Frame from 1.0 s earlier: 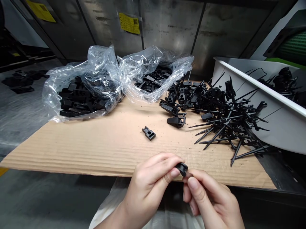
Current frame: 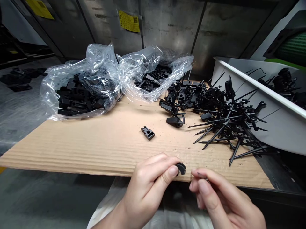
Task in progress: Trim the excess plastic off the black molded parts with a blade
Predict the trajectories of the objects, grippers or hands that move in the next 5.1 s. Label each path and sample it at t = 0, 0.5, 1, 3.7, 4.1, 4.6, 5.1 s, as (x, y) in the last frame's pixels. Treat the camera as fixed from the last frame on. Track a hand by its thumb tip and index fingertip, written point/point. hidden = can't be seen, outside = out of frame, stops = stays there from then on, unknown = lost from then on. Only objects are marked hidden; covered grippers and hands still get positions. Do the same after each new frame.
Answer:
craft knife: (201, 182) (208, 185) (202, 173) (185, 173) (203, 168) (184, 171) (190, 177)
black molded buckle piece: (148, 132) (148, 132) (148, 132) (177, 168) (178, 174) (178, 173) (177, 164)
left hand: (175, 167)/(186, 172) (175, 165)/(185, 173) (177, 168)/(185, 167) (174, 172)/(186, 164) (175, 179)/(184, 171) (173, 177)/(184, 168) (173, 168)/(181, 160)

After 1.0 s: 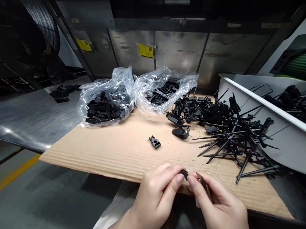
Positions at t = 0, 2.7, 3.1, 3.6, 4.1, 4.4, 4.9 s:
craft knife: (205, 184) (188, 184) (207, 181) (188, 181) (193, 188) (189, 178) (195, 187)
black molded buckle piece: (154, 142) (180, 175) (181, 181) (180, 179) (180, 172) (180, 176) (181, 175)
left hand: (180, 177)/(188, 177) (177, 181)/(188, 173) (178, 187)/(187, 180) (177, 185)/(187, 178) (177, 177)/(184, 170) (177, 179)/(186, 176) (178, 178)/(186, 175)
right hand: (192, 180)/(189, 179) (191, 193)/(184, 187) (211, 193)/(206, 184) (193, 183)/(186, 191) (196, 186)/(193, 204) (195, 179)/(191, 195) (196, 184)/(198, 207)

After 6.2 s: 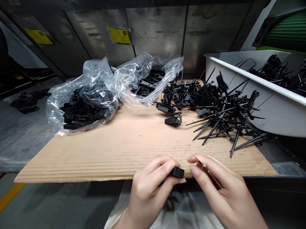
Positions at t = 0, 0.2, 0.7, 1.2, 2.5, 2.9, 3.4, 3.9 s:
craft knife: (208, 172) (199, 169) (192, 175) (189, 176) (189, 177) (196, 168) (200, 196) hidden
black molded buckle piece: (178, 172) (177, 173) (178, 172) (180, 173) (180, 173) (181, 174) (178, 173) (173, 167)
left hand: (177, 174)/(184, 172) (179, 173)/(184, 173) (181, 175)/(183, 175) (179, 174)/(181, 170) (176, 171)/(183, 169) (173, 175)/(181, 171) (181, 172)/(184, 177) (175, 173)/(180, 158)
right hand: (194, 172)/(187, 166) (181, 167)/(180, 176) (197, 184)/(186, 171) (195, 183)/(185, 175) (194, 185)/(187, 177) (200, 178)/(192, 170) (185, 196)/(182, 168) unknown

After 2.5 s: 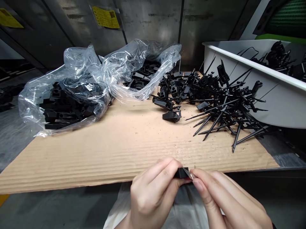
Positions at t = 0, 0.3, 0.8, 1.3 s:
craft knife: (191, 176) (198, 165) (206, 198) hidden
black molded buckle piece: (182, 173) (183, 173) (180, 173) (175, 167)
left hand: (177, 171)/(185, 168) (174, 174)/(183, 170) (183, 172)/(187, 177) (176, 173)/(182, 157)
right hand: (197, 184)/(189, 176) (203, 176)/(195, 168) (188, 198)/(184, 167) unknown

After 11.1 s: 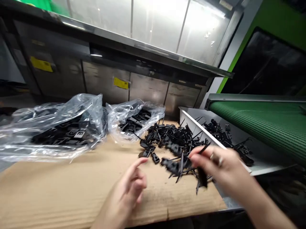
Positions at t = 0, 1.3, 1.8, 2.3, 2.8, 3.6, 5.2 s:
craft knife: (215, 158) (208, 153) (173, 194) (167, 200) (169, 199) (172, 197) (195, 211)
black molded clip with square slot: (202, 176) (157, 193) (154, 195) (154, 197) (155, 196) (151, 200) (152, 203)
black molded buckle piece: (171, 166) (119, 187) stops
black molded buckle piece: (174, 148) (132, 175) stops
left hand: (139, 177)/(144, 163) (154, 197)/(159, 194) (150, 197)/(156, 197) (150, 201)/(156, 200) (148, 204)/(156, 202) (146, 198)/(155, 189) (146, 197)/(153, 192)
right hand: (192, 154)/(193, 162) (199, 151)/(199, 144) (179, 206)/(171, 192) (173, 207)/(167, 197) unknown

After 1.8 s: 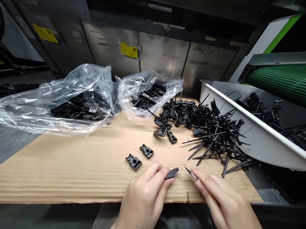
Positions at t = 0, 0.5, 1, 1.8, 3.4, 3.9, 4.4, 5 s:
craft knife: (193, 174) (185, 178) (188, 178) (192, 178) (224, 200) (210, 186) (199, 188) (187, 190)
black molded clip with square slot: (171, 173) (171, 174) (172, 174) (168, 178) (169, 180) (173, 185) (171, 183) (170, 182)
left hand: (167, 175)/(174, 175) (167, 178)/(173, 177) (165, 181)/(174, 179) (163, 176)/(172, 167) (163, 174)/(170, 170) (168, 180)/(174, 172) (176, 176)/(181, 170) (170, 183)/(175, 180)
right hand: (200, 188)/(190, 172) (193, 188)/(185, 175) unknown

